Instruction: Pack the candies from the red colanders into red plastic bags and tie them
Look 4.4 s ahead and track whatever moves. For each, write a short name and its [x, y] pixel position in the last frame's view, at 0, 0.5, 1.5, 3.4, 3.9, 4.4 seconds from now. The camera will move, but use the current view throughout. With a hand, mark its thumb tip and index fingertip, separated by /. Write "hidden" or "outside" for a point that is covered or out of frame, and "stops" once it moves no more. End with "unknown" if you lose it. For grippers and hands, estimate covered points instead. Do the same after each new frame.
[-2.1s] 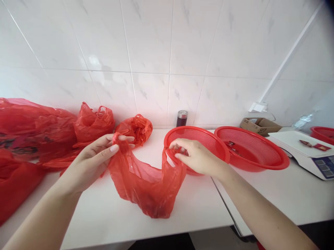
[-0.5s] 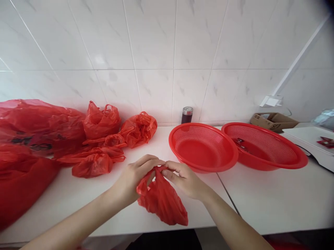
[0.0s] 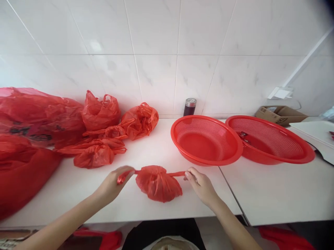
red plastic bag of candies: [159, 185] [164, 184] [117, 181] [87, 183] stops
red plastic colander: [269, 141] [269, 141] [269, 141] hidden hidden [206, 143]
left hand: [133, 175]/[137, 177] [151, 166]/[156, 167] [108, 164]/[104, 169] [181, 135]/[180, 134] [147, 124]/[145, 123] [132, 95]/[135, 104]
right hand: [186, 175]/[187, 181] [172, 177]/[175, 174] [140, 177]/[137, 173] unknown

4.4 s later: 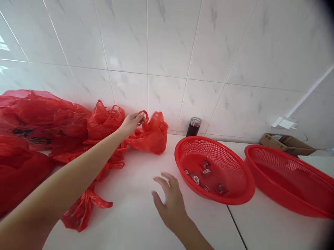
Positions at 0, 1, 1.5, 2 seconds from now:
red plastic bag of candies: hidden [205, 170] [208, 174] [201, 164]
empty red plastic bag: [150, 135] [135, 177] [145, 117] [149, 140]
left hand: [142, 111]/[143, 119] [137, 150]/[144, 151] [131, 105]/[133, 100] [148, 145]/[146, 144]
right hand: [156, 192]/[153, 180] [179, 169]/[177, 162] [211, 167]/[210, 167] [208, 163]/[205, 149]

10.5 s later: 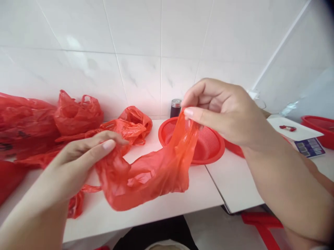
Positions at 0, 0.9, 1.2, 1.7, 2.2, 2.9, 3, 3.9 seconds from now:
red plastic bag of candies: [149, 175] [144, 184] [149, 173] [150, 189] [154, 194] [159, 186] [160, 184] [169, 187]
left hand: [107, 143]/[118, 143] [156, 140]/[154, 154] [143, 160]/[155, 163] [138, 169]/[148, 161] [143, 169]/[146, 172] [140, 175]/[145, 172] [139, 175]/[142, 174] [166, 183]/[167, 180]
right hand: [186, 114]/[181, 114] [157, 157]/[160, 160] [160, 142]/[152, 140] [166, 167]/[167, 172] [165, 173]/[165, 176] [177, 169]/[178, 173] [181, 169]/[181, 173] [188, 172]/[188, 176]

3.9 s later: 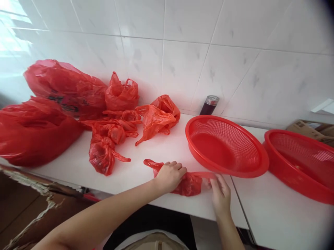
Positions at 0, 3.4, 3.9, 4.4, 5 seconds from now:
red plastic bag of candies: [102, 157] outside outside outside hidden
small tied red bag: [111, 133] [111, 133] [111, 133] [111, 133] [109, 145]
left hand: [182, 177]/[183, 175] outside outside outside [98, 143]/[101, 141]
right hand: [210, 176]/[208, 180] [97, 198]/[93, 201] [98, 200]/[95, 202] [98, 200]/[93, 200] [101, 200]/[95, 201]

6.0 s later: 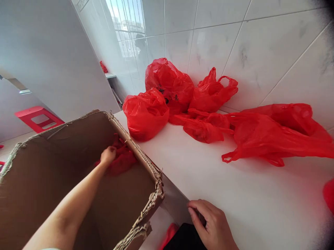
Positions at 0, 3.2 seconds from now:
left hand: [120, 143]/[118, 143] [194, 116]/[191, 115]
right hand: [193, 210]/[188, 211] [184, 197]/[178, 185]

